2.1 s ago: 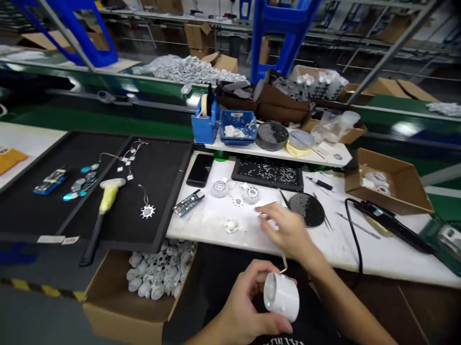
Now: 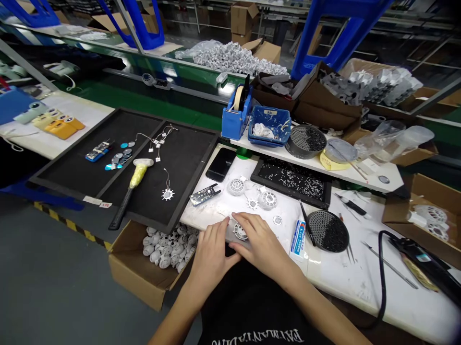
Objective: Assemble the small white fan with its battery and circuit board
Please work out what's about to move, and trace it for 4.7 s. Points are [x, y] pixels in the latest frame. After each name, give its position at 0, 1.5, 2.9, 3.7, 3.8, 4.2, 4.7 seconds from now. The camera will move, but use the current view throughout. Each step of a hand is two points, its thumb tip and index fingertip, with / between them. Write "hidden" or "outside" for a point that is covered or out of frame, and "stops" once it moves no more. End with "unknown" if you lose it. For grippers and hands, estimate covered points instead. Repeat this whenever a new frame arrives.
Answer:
white cylindrical fan housing: [239, 231] hidden hidden hidden hidden hidden [255, 232]
circuit board with blue battery: [205, 195] [208, 196] [212, 231] [212, 229] [212, 229] [214, 230] [208, 234]
left hand: [238, 243]/[230, 219] [208, 203]/[212, 191] [208, 237]/[218, 223] [210, 235]/[220, 220] [210, 235]/[221, 221] [213, 238]/[218, 218] [208, 240]/[206, 219]
right hand: [236, 239]/[233, 213] [218, 229]/[216, 232] [222, 230]/[219, 235] [221, 225]/[221, 230] [221, 225]/[222, 231] [233, 230]/[231, 219] [250, 240]/[247, 221]

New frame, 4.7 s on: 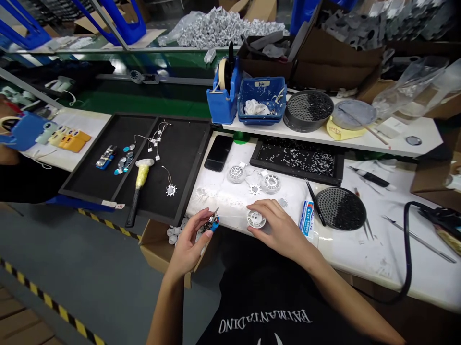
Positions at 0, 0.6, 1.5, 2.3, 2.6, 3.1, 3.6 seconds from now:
white cylindrical fan housing: [256, 218] [268, 214] [247, 204] [237, 204] [241, 207] [239, 205] [245, 210]
small white fan impeller: hidden hidden hidden [238, 200] [243, 204] [242, 203] [245, 208]
circuit board with blue battery: [210, 224] [229, 226] hidden hidden hidden hidden [217, 199]
left hand: [210, 230]/[207, 210] [224, 228]/[224, 212] [235, 216]/[235, 196] [236, 210]/[234, 194] [239, 213]/[240, 196] [238, 212]/[238, 196] [243, 219]/[241, 199]
right hand: [252, 226]/[246, 208] [261, 223]/[258, 203] [239, 206]/[246, 185] [243, 219]/[240, 207] [244, 218]/[241, 200] [247, 216]/[244, 203] [264, 211]/[255, 202]

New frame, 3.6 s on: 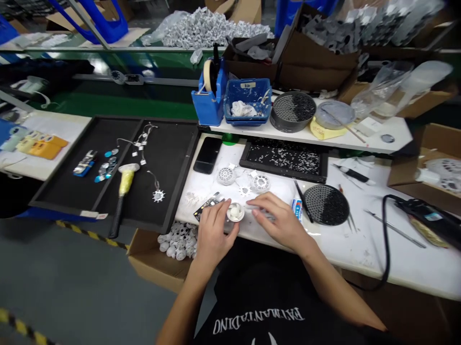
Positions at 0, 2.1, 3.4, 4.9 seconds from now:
white cylindrical fan housing: [235, 213] [238, 205] stops
small white fan impeller: [235, 211] hidden [240, 200] [240, 203]
hammer with yellow and black handle: [122, 194] [174, 177] hidden [275, 218]
left hand: [233, 222]/[230, 202] [242, 210]/[237, 200] stops
right hand: [252, 213]/[244, 205] [206, 225]/[194, 196] unknown

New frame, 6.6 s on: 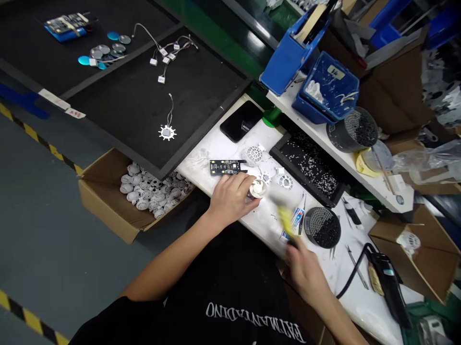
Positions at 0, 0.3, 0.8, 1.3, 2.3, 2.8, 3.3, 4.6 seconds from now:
white cylindrical fan housing: [256, 190] [257, 189] [254, 189] [261, 190] [256, 193] [256, 190] [255, 190] [261, 199]
small white fan impeller: [258, 188] [257, 187] [255, 187] [261, 189] [258, 190] [257, 188] [257, 188] [261, 198]
hammer with yellow and black handle: [287, 223] [307, 218] [199, 94] [196, 90] stops
left hand: [258, 195]/[256, 179] [259, 195]/[255, 179] [258, 198]/[254, 177] [257, 195]/[255, 177] [252, 192]/[257, 177] [251, 192]/[256, 176] [249, 192]/[256, 177] [256, 199]/[269, 186]
right hand: [302, 258]/[291, 260] [302, 246]/[293, 248] [212, 114]/[215, 106] [282, 180]/[271, 170] [265, 208]/[269, 191] [263, 206]/[265, 192] [259, 207]/[258, 197] [266, 202]/[270, 185]

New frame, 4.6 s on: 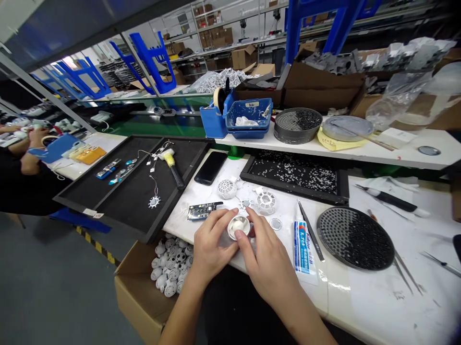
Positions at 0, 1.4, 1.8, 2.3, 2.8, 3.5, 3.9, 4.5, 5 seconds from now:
white cylindrical fan housing: [238, 229] [237, 231] [238, 231] [240, 234] [241, 237] [249, 239] [251, 238] [237, 244] [235, 239]
small white fan impeller: [238, 227] [237, 228] [238, 228] [240, 231] [240, 234] [247, 235] [258, 236] hidden hidden
circuit board with blue battery: [204, 211] [204, 211] [204, 211] [206, 212] [209, 213] [201, 248] [200, 252] [196, 247] [197, 244]
left hand: [239, 231]/[238, 211] [240, 235]/[235, 214] [238, 235]/[235, 212] [201, 227]/[204, 213] [207, 222]/[208, 200] [204, 257]/[193, 255] [193, 259]/[186, 256] [190, 254]/[184, 254] [199, 251]/[186, 246]
right hand: [241, 230]/[245, 209] [234, 240]/[238, 212] [235, 240]/[238, 213] [236, 241]/[240, 219] [233, 244]/[239, 218] [236, 248]/[242, 223] [243, 243]/[250, 223] [230, 254]/[238, 229] [230, 245]/[226, 221]

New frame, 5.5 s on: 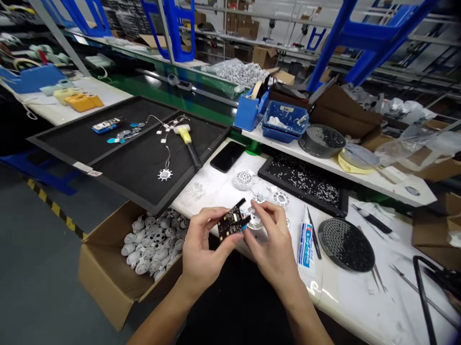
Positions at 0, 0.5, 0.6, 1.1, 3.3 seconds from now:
white cylindrical fan housing: [256, 217] [258, 227] [265, 219] [280, 228] [264, 214]
circuit board with blue battery: [232, 223] [239, 232] [245, 230] [268, 247] [250, 231]
left hand: [236, 238]/[221, 219] [238, 233]/[231, 214] [247, 240]/[235, 217] [270, 255]/[256, 236] [235, 203]/[254, 191]
right hand: [254, 229]/[258, 204] [255, 225]/[259, 210] [264, 223]/[270, 204] [300, 230]/[291, 220] [253, 218]/[257, 198]

